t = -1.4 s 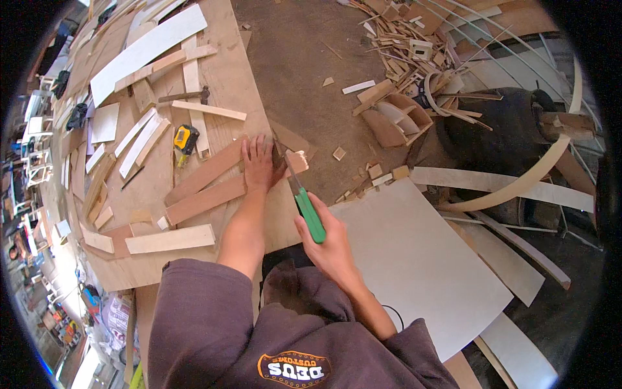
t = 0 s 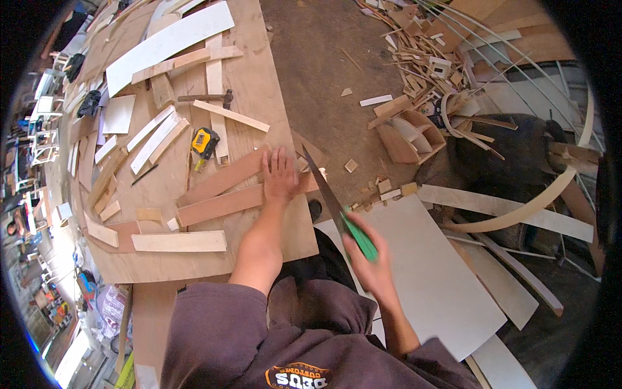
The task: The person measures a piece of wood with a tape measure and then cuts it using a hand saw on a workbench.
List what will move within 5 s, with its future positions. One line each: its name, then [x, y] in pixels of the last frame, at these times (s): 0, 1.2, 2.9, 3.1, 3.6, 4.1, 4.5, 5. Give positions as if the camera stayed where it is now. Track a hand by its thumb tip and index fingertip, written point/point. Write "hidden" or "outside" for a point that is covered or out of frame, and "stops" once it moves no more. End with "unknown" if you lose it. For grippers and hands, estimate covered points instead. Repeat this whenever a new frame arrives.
hand saw with green handle: [338, 210] [316, 180] [316, 160] [325, 189] [320, 188] [319, 186] [313, 169] [314, 172]
right hand: [347, 238]/[350, 216] [320, 203]/[325, 184] [323, 186]/[326, 169] [332, 213]/[334, 192] [329, 213]/[330, 192] [328, 212]/[329, 191] [319, 181]/[321, 164] [323, 177]/[322, 162]

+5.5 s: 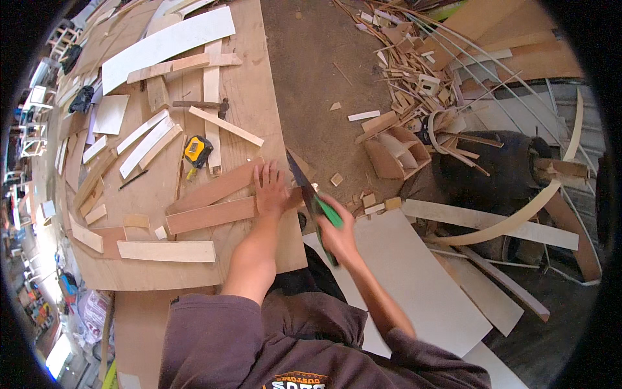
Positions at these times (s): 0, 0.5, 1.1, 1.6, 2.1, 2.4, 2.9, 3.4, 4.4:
hand saw with green handle: [312, 199] [311, 195] [332, 224] [338, 213] [351, 224] [347, 235] [259, 185] [226, 180] [171, 293]
reddish-brown plywood strip: [237, 210] [237, 212] [240, 210] [237, 208] [238, 206] [232, 206] [154, 249] [128, 299] [214, 331]
left hand: [285, 182]/[281, 169] [286, 183]/[281, 171] [284, 189]/[280, 177] [285, 183]/[282, 171] [293, 184]/[287, 170] [290, 208]/[287, 185] [133, 257]/[94, 225] [78, 289]/[70, 262] [114, 308]/[97, 263]
right hand: [323, 212]/[323, 198] [320, 212]/[320, 194] [343, 242]/[342, 219] [350, 228]/[350, 214] [359, 235]/[360, 224] [352, 242]/[355, 228] [261, 222]/[261, 200] [236, 227]/[230, 202] [190, 314]/[186, 293]

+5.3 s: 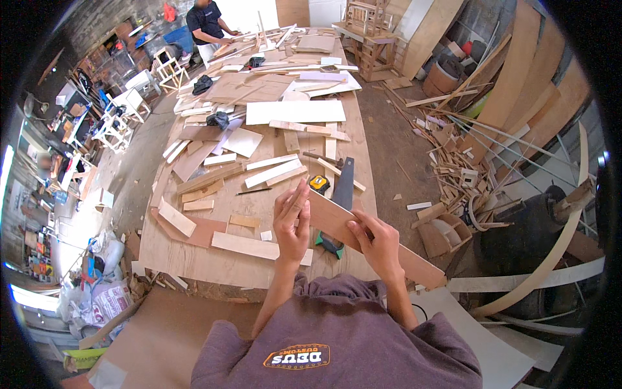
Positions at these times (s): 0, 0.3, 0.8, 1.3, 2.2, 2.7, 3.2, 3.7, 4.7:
hand saw with green handle: [341, 199] [341, 199] [341, 199] [341, 199] [341, 199] [341, 199] [341, 199] [341, 199] [416, 217]
reddish-brown plywood strip: [367, 236] [367, 238] [365, 238] [371, 240] [377, 246] [376, 245] [366, 223] [292, 237] [321, 234]
left hand: [307, 203]/[307, 184] [307, 204]/[305, 187] [297, 195]/[310, 185] [299, 199]/[308, 197] [310, 208]/[307, 223] [312, 216]/[314, 226] [302, 214]/[310, 209] [289, 216]/[273, 210] [351, 242]/[352, 218]
right hand: [351, 225]/[355, 214] [351, 227]/[354, 216] [350, 226]/[352, 216] [361, 222]/[363, 218] [362, 231]/[363, 226] [360, 234]/[360, 228] [373, 210]/[373, 205] [310, 217]/[302, 212] [414, 241]/[410, 247]

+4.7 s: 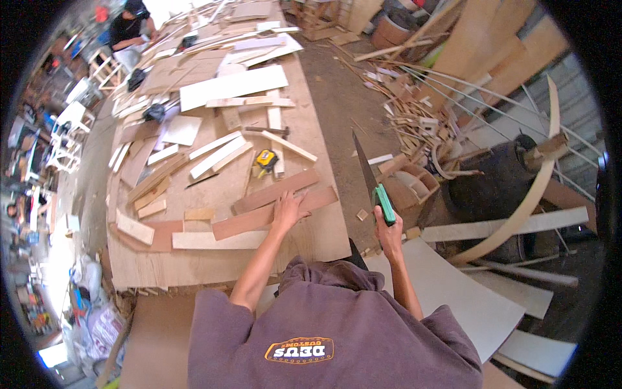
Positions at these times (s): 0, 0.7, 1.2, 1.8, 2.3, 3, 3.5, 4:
hand saw with green handle: [374, 187] [364, 176] [363, 183] [357, 196] [356, 200] [361, 197] [356, 194] [355, 194]
reddish-brown plywood strip: [277, 213] [290, 207] stops
left hand: [310, 216]/[306, 190] [328, 204]/[328, 186] [327, 205]/[326, 187] [331, 203]/[331, 183] [329, 204]/[332, 184] [330, 203]/[329, 183] stops
right hand: [376, 208]/[374, 215] [354, 218]/[359, 224] [352, 227]/[357, 232] [346, 238]/[349, 237] [347, 241]/[348, 239] [351, 239]/[353, 239] [343, 237]/[346, 235] [345, 236]/[347, 236]

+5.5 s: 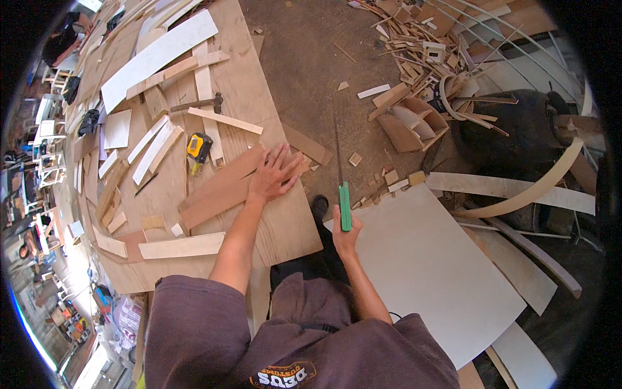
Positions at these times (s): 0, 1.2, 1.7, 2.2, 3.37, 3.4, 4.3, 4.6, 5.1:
hand saw with green handle: [342, 185] [347, 192] [312, 181] [237, 146] [227, 155] stops
reddish-brown plywood strip: [245, 192] [243, 189] [205, 211] [132, 298] [207, 242] [206, 242] [190, 299] [187, 283] [211, 255]
left hand: [296, 178]/[300, 154] [304, 165]/[304, 162] [233, 176]/[232, 174] [108, 289]/[113, 280] [117, 259]/[99, 245] [122, 262]/[96, 245] [124, 276]/[115, 271] [121, 282]/[115, 283] [114, 292]/[112, 288]
right hand: [337, 206]/[338, 217] [347, 221]/[348, 227] [306, 212]/[314, 213] [253, 205]/[248, 190] [193, 250]/[190, 224] [192, 251]/[190, 226] [194, 304]/[195, 281] [210, 283]/[204, 265] [219, 265]/[185, 242]

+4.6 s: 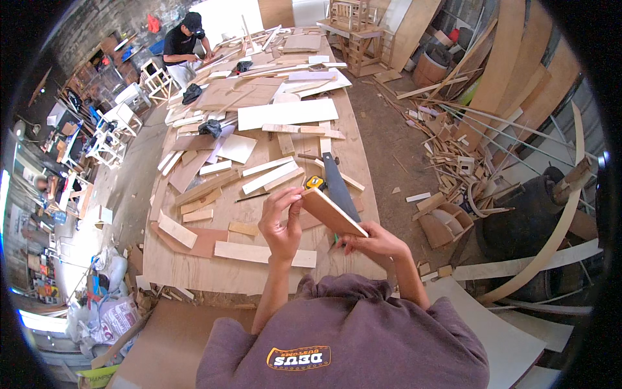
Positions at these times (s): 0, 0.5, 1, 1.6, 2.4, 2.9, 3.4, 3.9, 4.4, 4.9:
reddish-brown plywood strip: [345, 224] [357, 220] [367, 218] [372, 219] [359, 236] [372, 232] [363, 240] [318, 237] [313, 237] [312, 237]
pale wooden plank: [264, 255] [264, 255] [264, 255] [264, 255] [262, 255] [303, 240] [306, 238] [305, 245] [313, 249] [313, 249]
left hand: [300, 199]/[299, 194] [287, 203]/[288, 199] [296, 216]/[292, 201] [294, 215]/[297, 202] [287, 270]/[282, 245] [329, 249]/[329, 227] [283, 239]/[266, 229] [265, 245]/[253, 235] stops
right hand: [345, 241]/[337, 235] [353, 233]/[347, 204] [360, 232]/[358, 198] [361, 230]/[358, 199] [341, 249]/[342, 219] [354, 241]/[358, 214] [348, 249]/[346, 223] [303, 242]/[298, 228] [294, 239]/[296, 234] [361, 240]/[361, 226]

